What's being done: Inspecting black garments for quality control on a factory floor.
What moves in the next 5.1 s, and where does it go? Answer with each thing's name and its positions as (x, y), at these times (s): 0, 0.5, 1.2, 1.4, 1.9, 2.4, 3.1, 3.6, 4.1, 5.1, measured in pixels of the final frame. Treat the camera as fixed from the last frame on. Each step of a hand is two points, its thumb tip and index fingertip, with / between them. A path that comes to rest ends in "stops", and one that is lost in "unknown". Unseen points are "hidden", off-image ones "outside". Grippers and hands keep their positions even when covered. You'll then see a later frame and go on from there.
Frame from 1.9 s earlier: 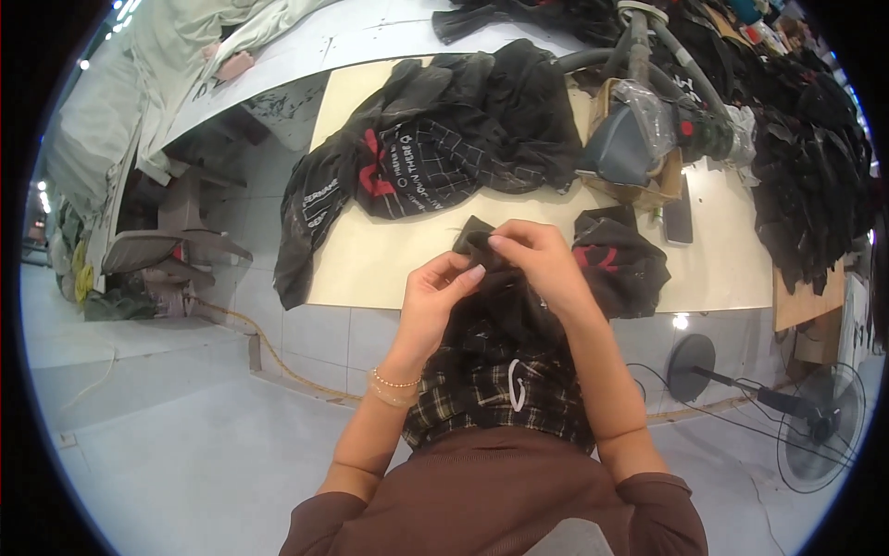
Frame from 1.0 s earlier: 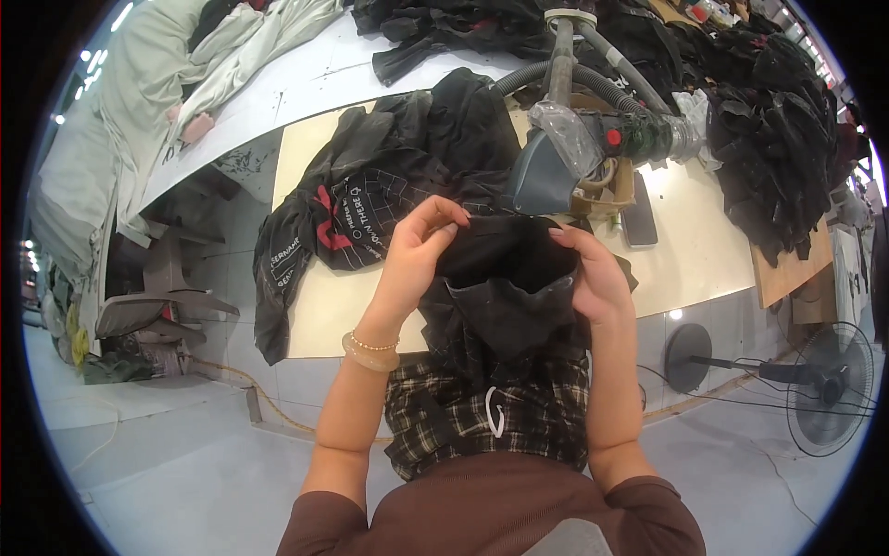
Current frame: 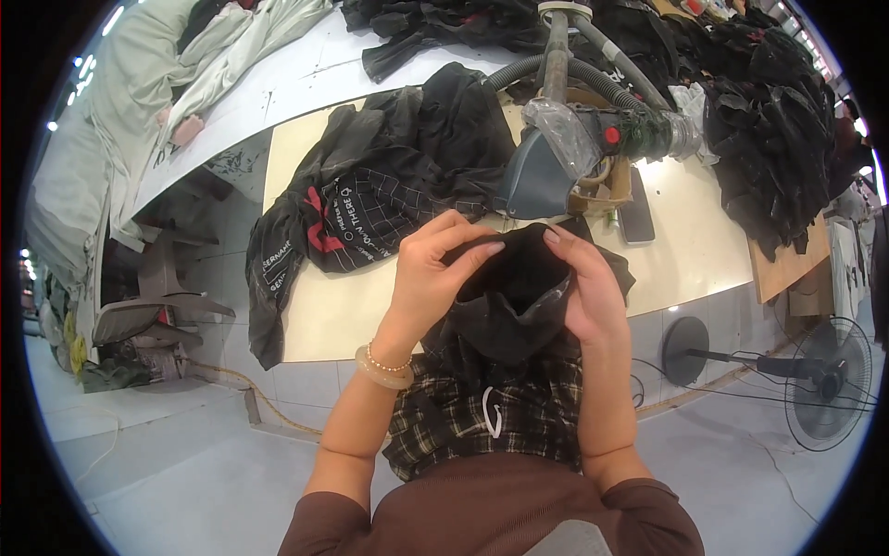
left hand: (494, 253)/(490, 234) (489, 238)/(484, 225) (492, 230)/(483, 225) (496, 230)/(487, 223) (504, 223)/(488, 227) (500, 231)/(486, 229) (515, 274)/(499, 246) (495, 236)/(483, 233) (504, 228)/(487, 229) (482, 250)/(461, 250)
right hand: (550, 240)/(536, 226) (517, 237)/(534, 234) (517, 227)/(536, 236) (522, 228)/(541, 240) (529, 231)/(552, 249) (536, 236)/(554, 237) (535, 256)/(547, 240) (516, 225)/(540, 231) (528, 234)/(554, 256) (566, 254)/(578, 250)

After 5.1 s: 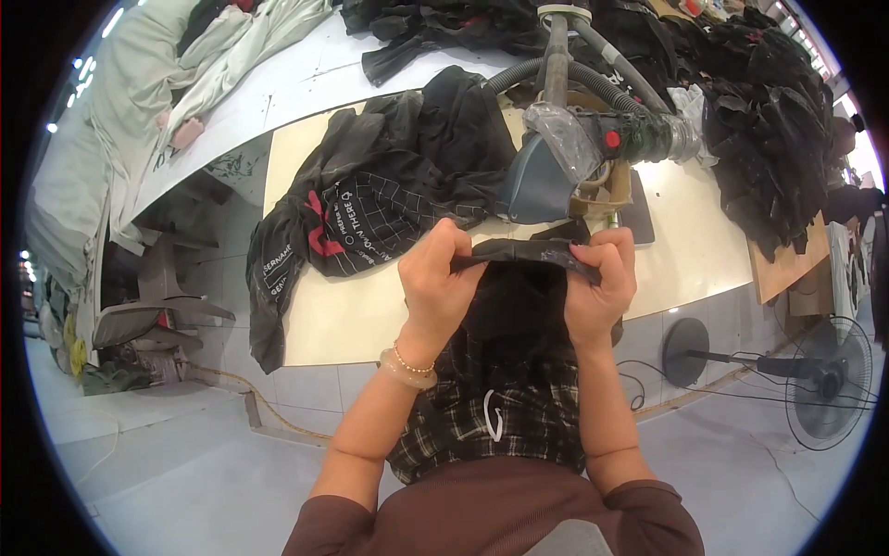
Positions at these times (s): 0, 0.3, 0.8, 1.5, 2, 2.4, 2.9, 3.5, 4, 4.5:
black garment with red and white print: (514, 313) (515, 307) (517, 307) (509, 307) (531, 318) (528, 316) (494, 335) (509, 335) (502, 341) (509, 336)
left hand: (483, 253)/(462, 253) (487, 237)/(461, 241) (487, 229)/(462, 233) (494, 230)/(464, 229) (542, 473)/(560, 438) (433, 314)/(421, 284) (302, 356)/(288, 354) (457, 304)/(468, 302) (476, 325)/(469, 315) (480, 307)/(475, 311)
right hand: (566, 257)/(578, 253) (561, 253)/(575, 251) (560, 256)/(574, 254) (553, 266)/(571, 266) (613, 261)/(616, 252) (630, 271)/(631, 263) (652, 261)/(656, 255) (476, 321)/(478, 299) (493, 289)/(481, 293) (524, 275)/(512, 279)

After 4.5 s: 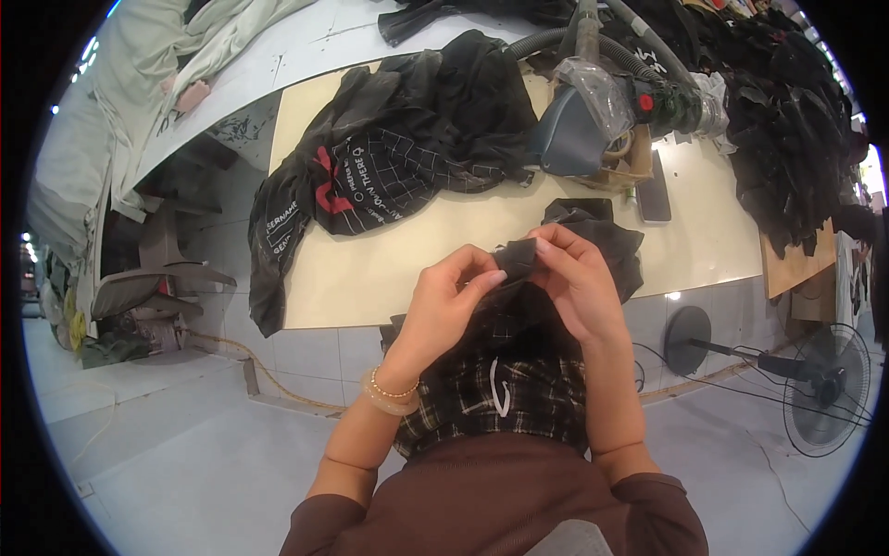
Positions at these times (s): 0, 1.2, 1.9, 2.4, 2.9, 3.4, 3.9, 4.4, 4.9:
black garment with red and white print: (525, 303) (534, 274) (580, 329) (543, 304) (517, 303) (542, 274) (534, 268) (533, 269) (543, 271)
left hand: (496, 270)/(490, 275) (504, 228)/(498, 208) (295, 256)/(305, 261) (473, 311)/(462, 300) (474, 257)/(479, 258) (498, 200)/(502, 195) (505, 211)/(489, 185) (517, 196)/(505, 190) (518, 210)/(512, 195)
right hand: (545, 239)/(531, 242) (586, 225)/(578, 206) (803, 321)/(803, 310) (590, 267)/(587, 256) (540, 234)/(526, 235) (565, 216)/(543, 201) (559, 194)/(545, 183) (571, 200)/(546, 190) (600, 212)/(570, 197)

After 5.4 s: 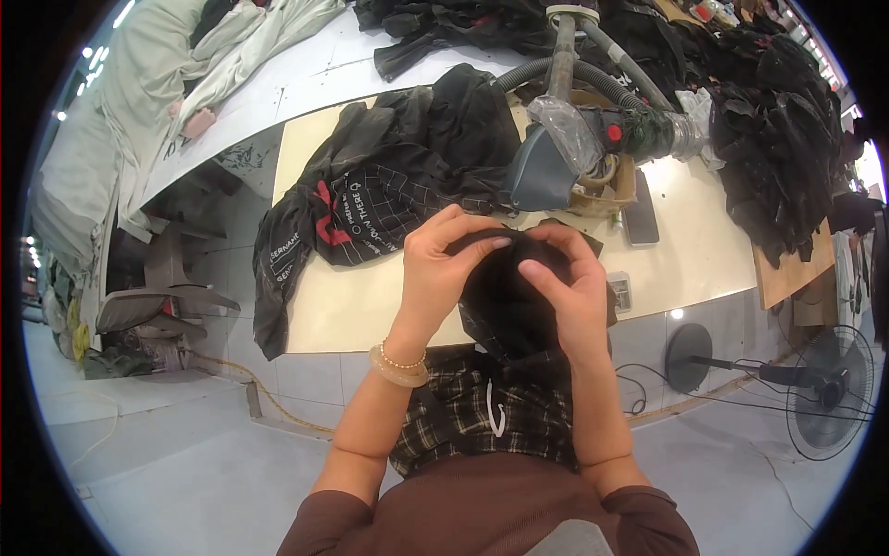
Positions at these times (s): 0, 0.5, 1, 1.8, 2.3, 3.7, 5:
left hand: (497, 245)/(495, 227) (499, 222)/(486, 219) (502, 222)/(484, 226) (505, 220)/(485, 226) (498, 285)/(482, 247) (504, 227)/(494, 223) (487, 242)/(477, 227)
right hand: (529, 255)/(534, 235) (524, 226)/(539, 241) (528, 225)/(536, 230) (537, 225)/(547, 238) (543, 277)/(552, 259) (531, 227)/(558, 249) (545, 246)/(568, 241)

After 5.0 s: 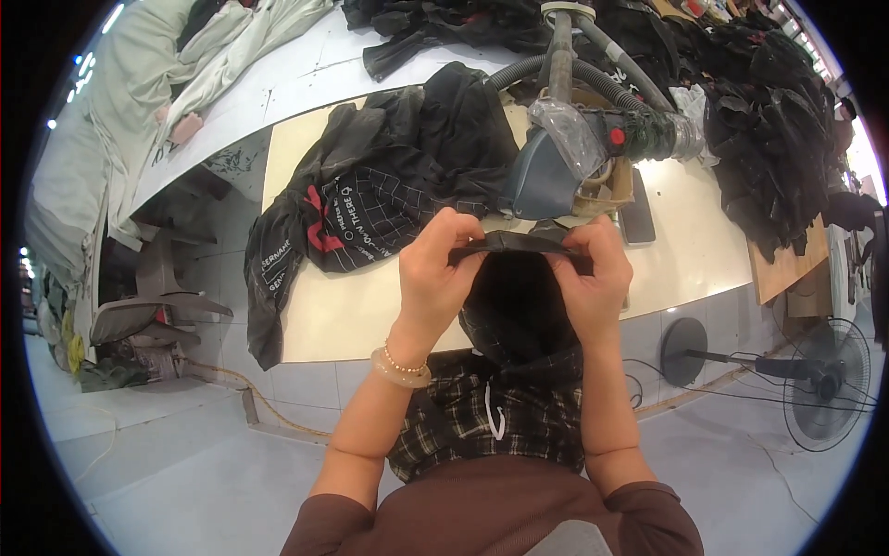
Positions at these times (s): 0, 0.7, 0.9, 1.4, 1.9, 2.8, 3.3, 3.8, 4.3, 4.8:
black garment with red and white print: (520, 309) (524, 303) (525, 303) (522, 304) (535, 306) (723, 278) (795, 175) hidden hidden hidden
black garment with large red and white lettering: (332, 188) (332, 188) (332, 188) (332, 188) (332, 188) (336, 190) (331, 194) (335, 230) (317, 342) (201, 239)
black garment with red emblem and white grid: (465, 128) (465, 128) (465, 128) (465, 128) (465, 128) (465, 128) (465, 128) (465, 128) (435, 193) (408, 159)
left hand: (485, 248)/(475, 234) (491, 227)/(475, 222) (496, 226)/(480, 219) (490, 231)/(477, 224) (419, 269)/(417, 259) (276, 269)/(272, 265) (290, 272)/(264, 253) (345, 308)/(345, 290) (163, 332)/(194, 302) (63, 311)/(65, 255)
right hand: (544, 251)/(568, 246) (544, 236)/(571, 242) (548, 240)/(574, 246) (546, 241)/(569, 244) (624, 269)/(635, 270) (756, 238)/(752, 227) (749, 233)/(739, 220) (498, 309)/(474, 317) (536, 247)/(525, 241) (407, 231)/(420, 190)

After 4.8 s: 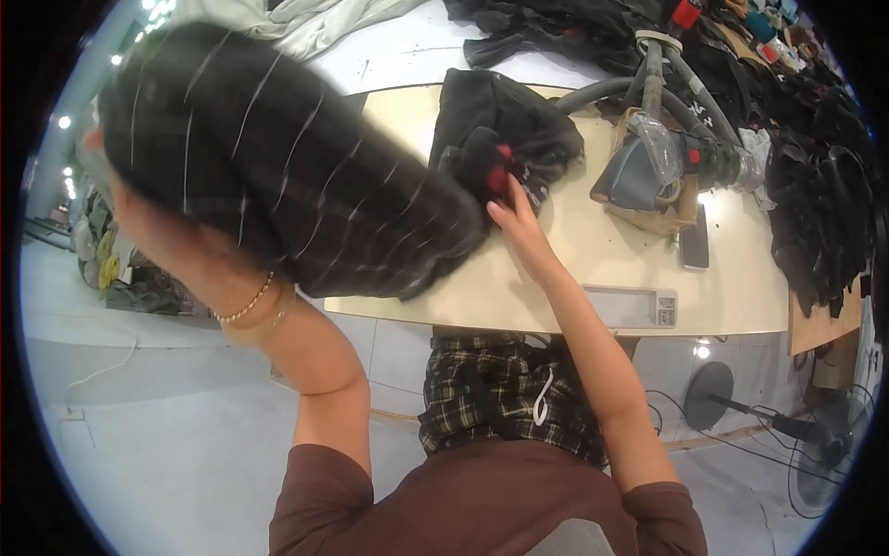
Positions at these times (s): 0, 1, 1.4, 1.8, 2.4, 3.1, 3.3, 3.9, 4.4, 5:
black garment with large red and white lettering: (292, 174) (434, 240) (400, 239) (199, 312) (261, 354) (506, 299) (519, 301) (510, 292) (520, 291) (513, 289)
black garment with red emblem and white grid: (503, 146) (488, 134) stops
left hand: (133, 194)/(150, 145) (373, 236)/(360, 222) (295, 212)/(295, 201) (133, 390)/(91, 355) (341, 445)/(353, 442) (540, 302)/(539, 292) (609, 318)/(612, 297) (591, 288)/(592, 282) (567, 263)/(574, 248) (577, 259)/(579, 264)
right hand: (494, 209)/(508, 177) (444, 261)/(441, 231) (374, 234)/(359, 183) (410, 288)/(379, 254) (488, 328)/(497, 246) (651, 292)/(654, 297) (639, 299)/(641, 300) (594, 276)/(601, 275) (632, 247)/(616, 257) (613, 257)/(590, 261)

